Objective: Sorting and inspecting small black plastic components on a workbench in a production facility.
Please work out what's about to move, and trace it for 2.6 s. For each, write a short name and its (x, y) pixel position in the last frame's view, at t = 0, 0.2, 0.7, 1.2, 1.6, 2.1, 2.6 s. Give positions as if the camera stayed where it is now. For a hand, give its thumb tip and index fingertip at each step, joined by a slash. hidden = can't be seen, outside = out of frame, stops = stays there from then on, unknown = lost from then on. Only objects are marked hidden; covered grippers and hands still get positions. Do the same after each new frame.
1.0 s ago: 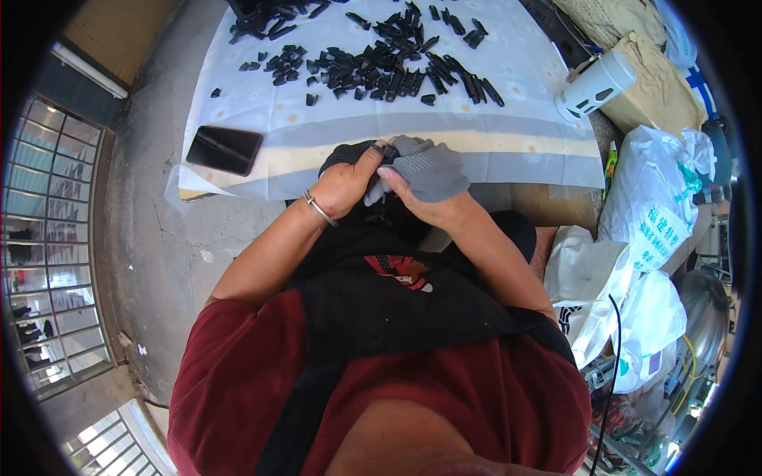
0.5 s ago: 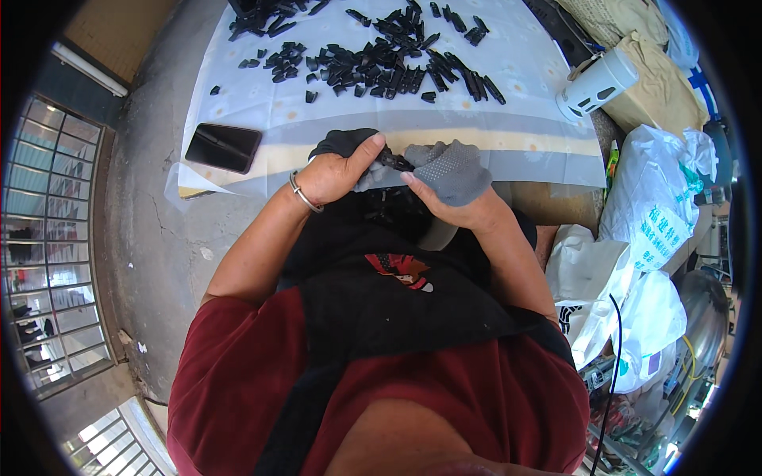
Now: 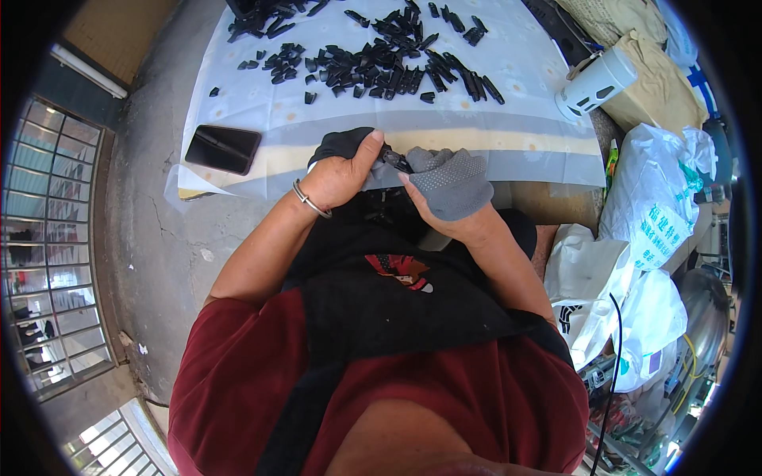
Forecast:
small black plastic cap: (358, 92) (358, 92) hidden hidden hidden (378, 145) (395, 146)
long black plastic piece: (469, 84) (469, 84) (469, 84) (445, 103) (438, 102) (429, 101) (409, 154)
left hand: (379, 134)/(376, 152) (383, 138)/(379, 156) (365, 108)/(350, 97) (359, 108)/(359, 96) (359, 113)/(354, 114) (378, 135)/(371, 119) (386, 139)/(393, 158)
right hand: (406, 175)/(417, 163) (405, 176)/(414, 163) (457, 117)/(470, 111) (459, 114)/(461, 114) (463, 102)/(448, 92) (442, 112)/(435, 103) (396, 160)/(404, 141)

